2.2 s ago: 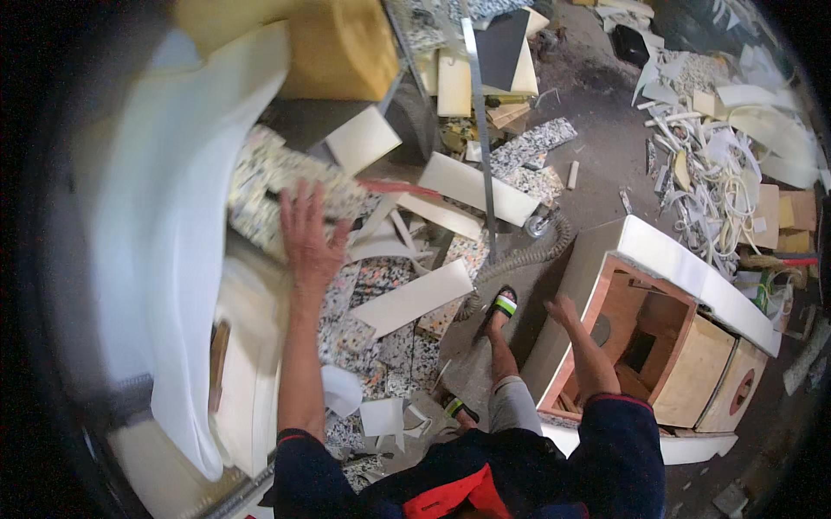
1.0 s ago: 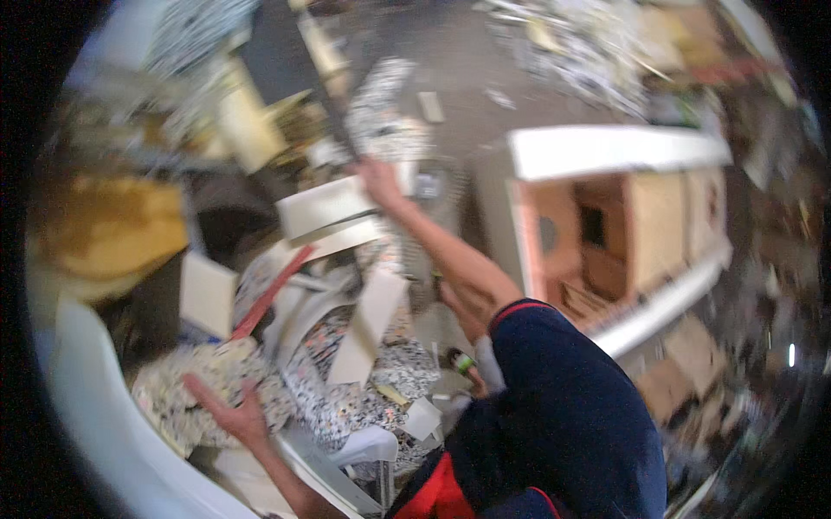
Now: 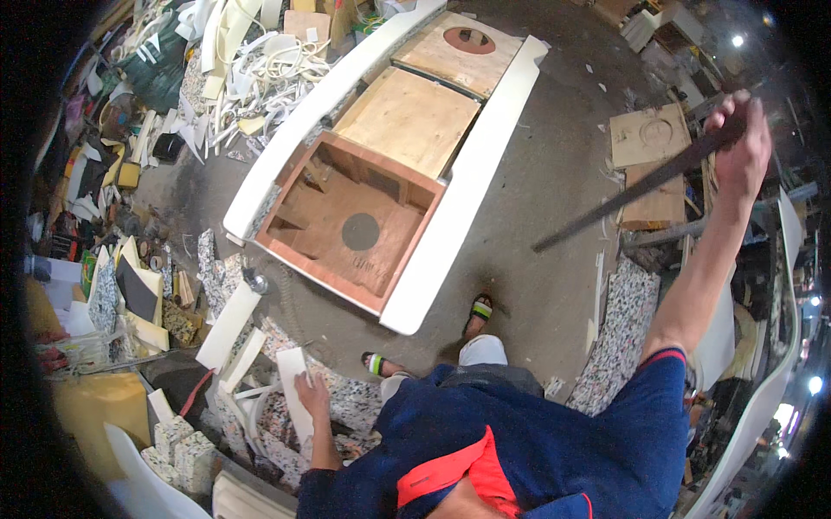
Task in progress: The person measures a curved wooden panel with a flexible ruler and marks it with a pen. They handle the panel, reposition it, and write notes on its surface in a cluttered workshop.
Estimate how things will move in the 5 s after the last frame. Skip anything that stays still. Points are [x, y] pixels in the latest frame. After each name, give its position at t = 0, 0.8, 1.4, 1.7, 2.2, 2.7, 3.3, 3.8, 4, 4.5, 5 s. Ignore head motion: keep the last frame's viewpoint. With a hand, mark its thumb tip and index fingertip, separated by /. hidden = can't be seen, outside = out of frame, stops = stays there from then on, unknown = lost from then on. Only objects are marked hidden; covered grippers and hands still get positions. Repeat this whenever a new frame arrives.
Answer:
long flexible steel ruler: [675, 166] [596, 94] [579, 78] [586, 69] [582, 54] [578, 45] [581, 45] [580, 46] [577, 46] [579, 55] [578, 64]
left hand: [315, 376]/[301, 373] [442, 145]/[434, 148] [458, 70]/[441, 67] [459, 74]/[443, 72] [454, 74]/[437, 78] stops
right hand: [754, 104]/[733, 94] [617, 107]/[623, 116] [578, 65]/[581, 66] [561, 51]/[565, 50] [548, 43]/[552, 41] [542, 37]/[546, 35] [544, 38]/[548, 37] [540, 41]/[546, 38] [537, 44]/[543, 43] [539, 46]/[542, 46] [540, 49]/[542, 51]

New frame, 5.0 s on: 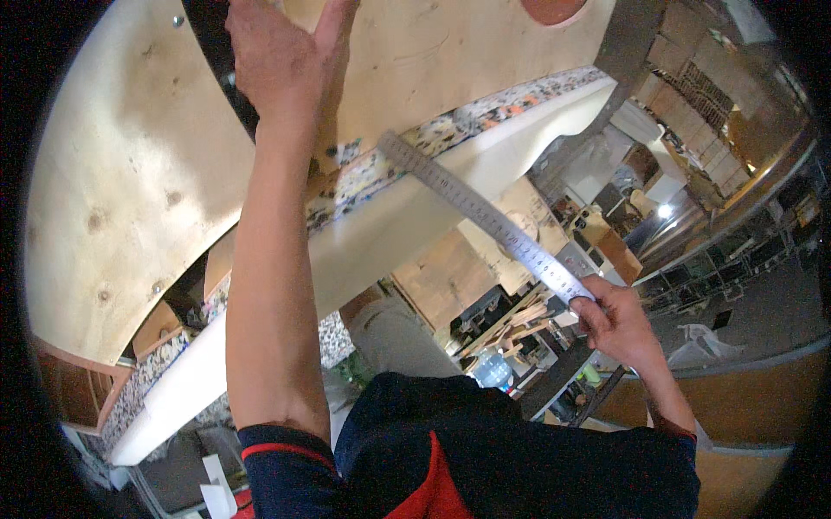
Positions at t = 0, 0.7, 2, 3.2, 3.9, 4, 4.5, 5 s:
long flexible steel ruler: [561, 282] [561, 270] [693, 176] hidden hidden hidden hidden hidden
left hand: outside outside [360, 4]/outside stops
right hand: [577, 306]/[573, 302] [576, 313]/[578, 314] [717, 215]/[721, 213] unknown

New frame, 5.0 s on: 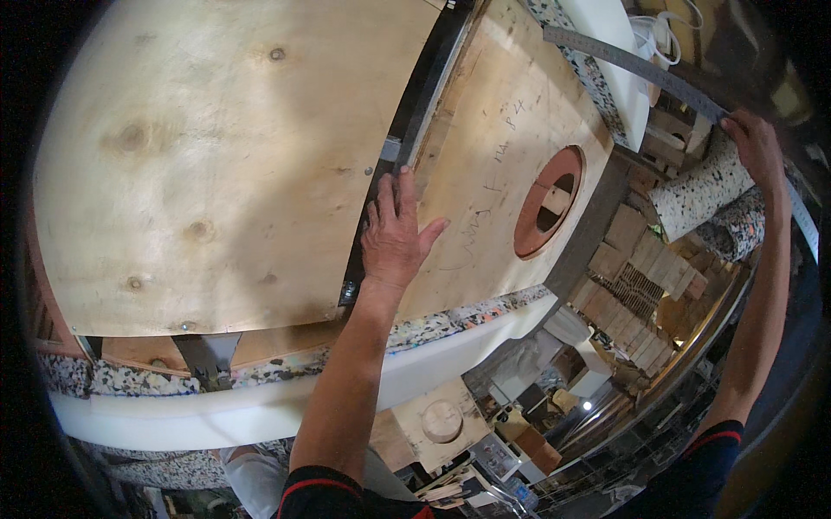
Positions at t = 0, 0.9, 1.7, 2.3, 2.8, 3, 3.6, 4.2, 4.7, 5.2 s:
long flexible steel ruler: [704, 104] [708, 102] [709, 101] [709, 101] [707, 98] [706, 98] [706, 102] [742, 315] [625, 374] [618, 372]
right hand: [728, 118]/[734, 123] [730, 113]/[735, 116] [730, 111]/[735, 115] [728, 110]/[734, 112] [728, 110]/[738, 110] [728, 110]/[737, 108] [726, 112]/[731, 106] [689, 208]/[697, 206] [603, 351]/[609, 354] [594, 350]/[600, 351]

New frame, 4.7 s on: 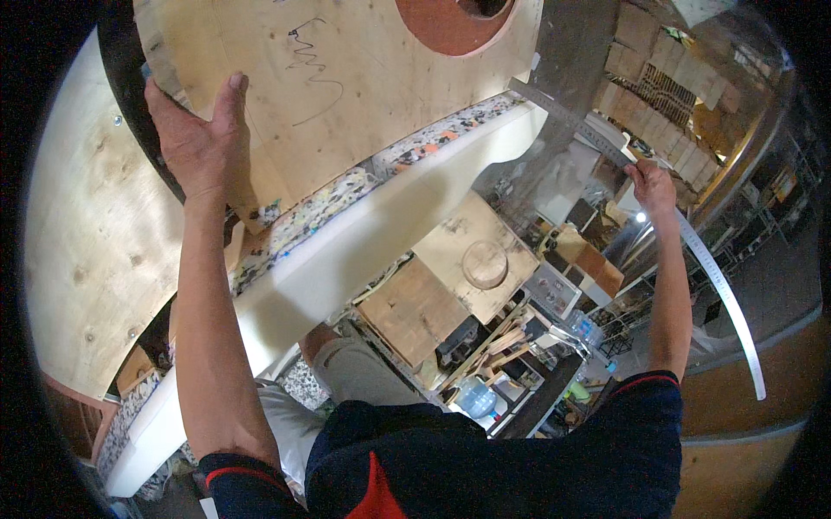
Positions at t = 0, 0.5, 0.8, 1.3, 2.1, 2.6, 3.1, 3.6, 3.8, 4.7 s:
long flexible steel ruler: [665, 201] [655, 196] [658, 187] [655, 190] [650, 192] [654, 193] [623, 157] [611, 168] [609, 192] [455, 401]
left hand: [243, 70]/[163, 70] [245, 69]/[162, 70] [244, 74]/[160, 78] [242, 74]/[157, 79] [238, 76]/[152, 84] [241, 80]/[154, 83] [255, 74]/[166, 74] [176, 258]/[160, 252] [173, 391]/[181, 397] [191, 481]/[175, 477]
right hand: [628, 166]/[639, 170] [617, 164]/[626, 165] [620, 155]/[630, 161] [618, 158]/[628, 163] [615, 162]/[624, 170] [619, 161]/[629, 166] [621, 149]/[624, 149] [599, 153]/[603, 156] [603, 182]/[609, 182] [457, 418]/[459, 410]

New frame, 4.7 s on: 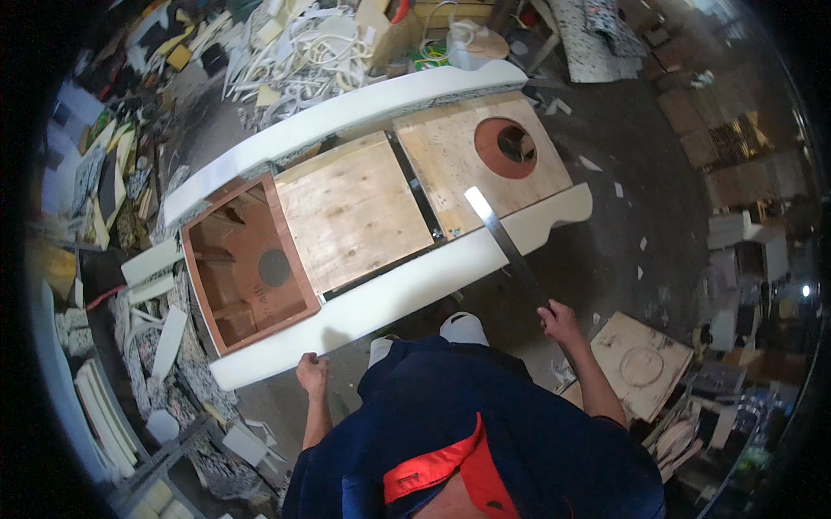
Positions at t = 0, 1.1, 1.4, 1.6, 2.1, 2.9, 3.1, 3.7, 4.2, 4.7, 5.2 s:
long flexible steel ruler: [526, 275] [257, 425] [157, 386] [82, 370] [52, 342] [91, 279] [92, 268] [112, 260] [102, 282] [112, 279] [112, 279]
left hand: [327, 360]/[316, 356] [231, 470]/[241, 456] [256, 473]/[255, 466] [304, 479]/[300, 478] [339, 505]/[345, 504] [237, 511]/[242, 510] [223, 497]/[228, 497] [211, 474]/[219, 475] [185, 456]/[193, 458] [172, 434]/[176, 437] [167, 420]/[171, 422]
right hand: [540, 310]/[546, 314] [372, 423]/[361, 406] [251, 437]/[238, 427] [128, 447]/[120, 435] unknown

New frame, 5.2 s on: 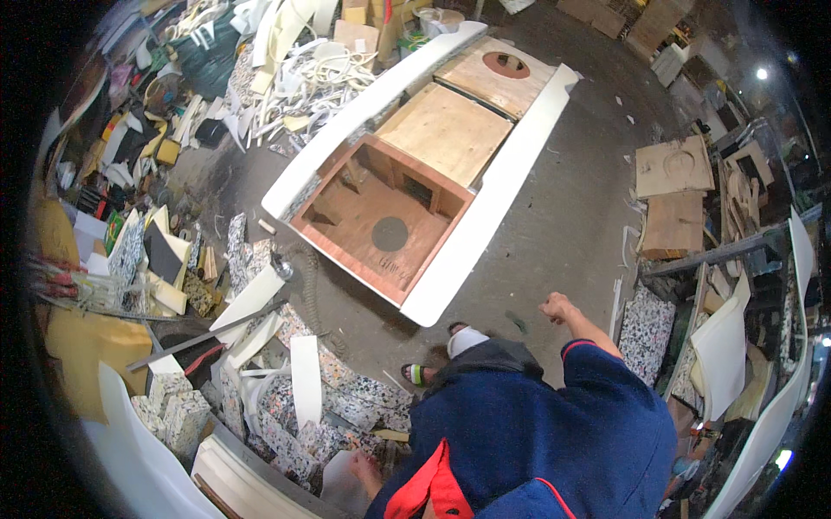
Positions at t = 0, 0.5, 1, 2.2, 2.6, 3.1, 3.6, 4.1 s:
plywood panel with round hole: [496, 74] [496, 74] [496, 74] [496, 74] [496, 74] [502, 79] [503, 78] [519, 59]
left hand: [357, 450]/[362, 452] [441, 333]/[433, 340] [485, 261]/[476, 271] [542, 124]/[538, 141] [519, 111]/[520, 124] [507, 120]/[505, 131] [506, 119]/[506, 131] [501, 89]/[511, 99]
right hand: [541, 306]/[547, 310] [612, 282]/[614, 287] [629, 256]/[629, 260] [599, 94]/[600, 96] [573, 72]/[574, 74] [543, 71]/[545, 73] [541, 69]/[547, 74] [545, 43]/[553, 51]

